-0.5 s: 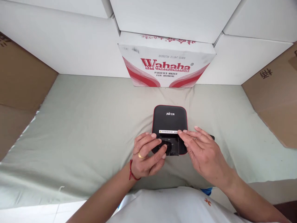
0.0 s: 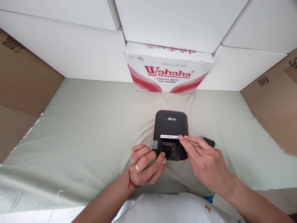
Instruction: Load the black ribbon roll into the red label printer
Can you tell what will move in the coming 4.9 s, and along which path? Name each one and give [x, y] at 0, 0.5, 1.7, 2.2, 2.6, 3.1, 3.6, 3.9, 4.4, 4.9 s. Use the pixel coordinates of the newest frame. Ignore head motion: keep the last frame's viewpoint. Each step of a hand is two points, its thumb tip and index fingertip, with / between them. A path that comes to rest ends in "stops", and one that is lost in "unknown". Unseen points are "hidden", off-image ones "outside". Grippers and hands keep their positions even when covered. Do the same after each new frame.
black ribbon roll: [208, 142] [208, 142] [208, 142] [208, 142] [208, 142] [208, 142] [205, 147] [206, 149] [174, 135] [169, 133]
black ribbon roll: [170, 151] [170, 151] [170, 151] [170, 131] [190, 125] [212, 118] [219, 129] stops
left hand: [157, 156]/[166, 156] [156, 157]/[163, 156] [148, 142]/[153, 150] [152, 138]/[152, 138] [154, 133]/[152, 134] [155, 132]/[151, 134] [155, 134]/[151, 134] [156, 133]/[152, 135] [154, 152]/[156, 143] [162, 158]/[164, 149]
right hand: [194, 147]/[179, 136] [183, 163]/[171, 156] [183, 163]/[169, 158] [173, 161]/[169, 137] unknown

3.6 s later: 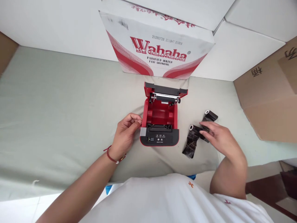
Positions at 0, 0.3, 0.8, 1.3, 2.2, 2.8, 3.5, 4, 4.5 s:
black ribbon roll: [194, 135] [194, 137] [164, 123] [160, 121] [159, 137] [159, 137] [159, 137] [159, 137] [174, 127]
left hand: [144, 121]/[139, 122] [145, 121]/[140, 122] [141, 141]/[144, 131] [150, 146]/[152, 137] [151, 147]/[158, 147] [137, 134]/[147, 117] [145, 132]/[131, 101] [144, 131]/[139, 105] [142, 130]/[143, 109]
right hand: [201, 130]/[197, 125] [196, 137]/[190, 133] [166, 121]/[160, 112] [165, 113]/[158, 107] [168, 134]/[164, 125] [168, 133]/[161, 126] [173, 150]/[163, 144] [164, 140]/[161, 132] [226, 125]/[225, 121]

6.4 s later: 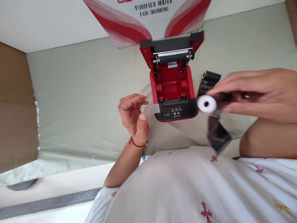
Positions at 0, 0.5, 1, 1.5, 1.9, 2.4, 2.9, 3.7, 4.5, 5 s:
black ribbon roll: hidden [173, 84] [169, 82] [172, 109] [172, 109] [172, 109] [172, 109] [172, 109] [172, 109] [179, 83]
left hand: [144, 116]/[139, 99] [174, 128]/[179, 120] [172, 120]/[176, 118] [172, 120]/[177, 119] [169, 119]/[175, 121] [167, 122]/[170, 118] [149, 113]/[158, 96] [152, 104]/[159, 101] [154, 107]/[140, 79] [151, 103]/[148, 84]

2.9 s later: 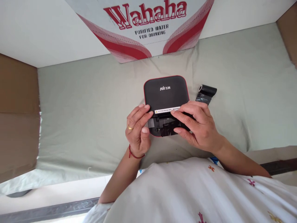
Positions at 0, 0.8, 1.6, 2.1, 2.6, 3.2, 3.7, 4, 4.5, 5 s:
black ribbon roll: [207, 93] [207, 93] [207, 93] [207, 93] [207, 93] [203, 94] [190, 120] [168, 101] [165, 107] [169, 124]
black ribbon roll: [168, 125] [168, 125] [168, 125] [169, 105] [233, 92] [233, 97] stops
left hand: [144, 129]/[153, 114] [148, 119]/[154, 116] [149, 121]/[138, 93] [147, 119]/[145, 98] [148, 113]/[147, 104] [147, 113]/[147, 105] [145, 117]/[145, 106] [155, 142]/[154, 119] [164, 135]/[169, 126] [163, 135]/[171, 129]
right hand: [175, 131]/[171, 114] [175, 134]/[172, 119] [173, 140]/[169, 128] [191, 108]/[180, 106] [284, 80]/[275, 74] [207, 97]/[205, 87] [198, 118]/[187, 107] [177, 98]/[168, 89] [171, 95]/[163, 92] [186, 86]/[175, 67]

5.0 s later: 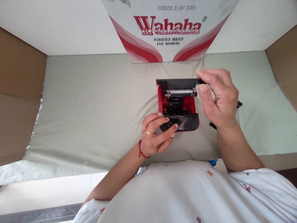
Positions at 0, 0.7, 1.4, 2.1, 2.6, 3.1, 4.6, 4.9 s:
black ribbon roll: [174, 108] [174, 108] [174, 108] [174, 108] [174, 108] [180, 105] [187, 134] [187, 134]
black ribbon roll: [239, 105] [239, 105] [239, 105] [239, 105] [239, 105] [239, 105] [226, 131] [179, 103]
left hand: [169, 132]/[178, 126] [156, 128]/[156, 106] [165, 119]/[159, 85] [163, 120]/[156, 81] [164, 119]/[159, 83] [166, 118]/[163, 84] [164, 115]/[162, 85] [165, 116]/[163, 85]
right hand: [199, 88]/[192, 72] [191, 117]/[182, 108] [188, 134]/[179, 124] [195, 134]/[180, 124] [189, 129]/[182, 128] [180, 103]/[177, 100] [219, 135]/[213, 123] [180, 104]/[174, 96]

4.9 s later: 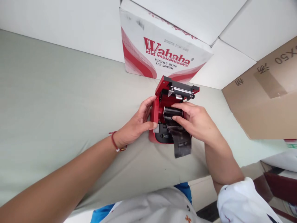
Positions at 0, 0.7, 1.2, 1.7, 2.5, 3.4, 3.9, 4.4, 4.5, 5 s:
black ribbon roll: [173, 115] [174, 133] [174, 133] [174, 133] [174, 133] [174, 133] [169, 115] [198, 115] [204, 114] [198, 127]
left hand: [160, 125]/[158, 97] [160, 125]/[158, 96] [158, 126]/[152, 92] [154, 116]/[157, 98] [161, 125]/[159, 96] [160, 128]/[157, 93] [155, 117]/[154, 96] [156, 112]/[157, 102] stops
right hand: [174, 116]/[167, 108] [183, 106]/[177, 106] [191, 107]/[182, 103] [188, 123]/[179, 124] [183, 130]/[177, 129] [190, 136]/[181, 125] [189, 122]/[177, 123] [232, 95]/[233, 105] [229, 98]/[227, 104] [195, 118]/[193, 118]

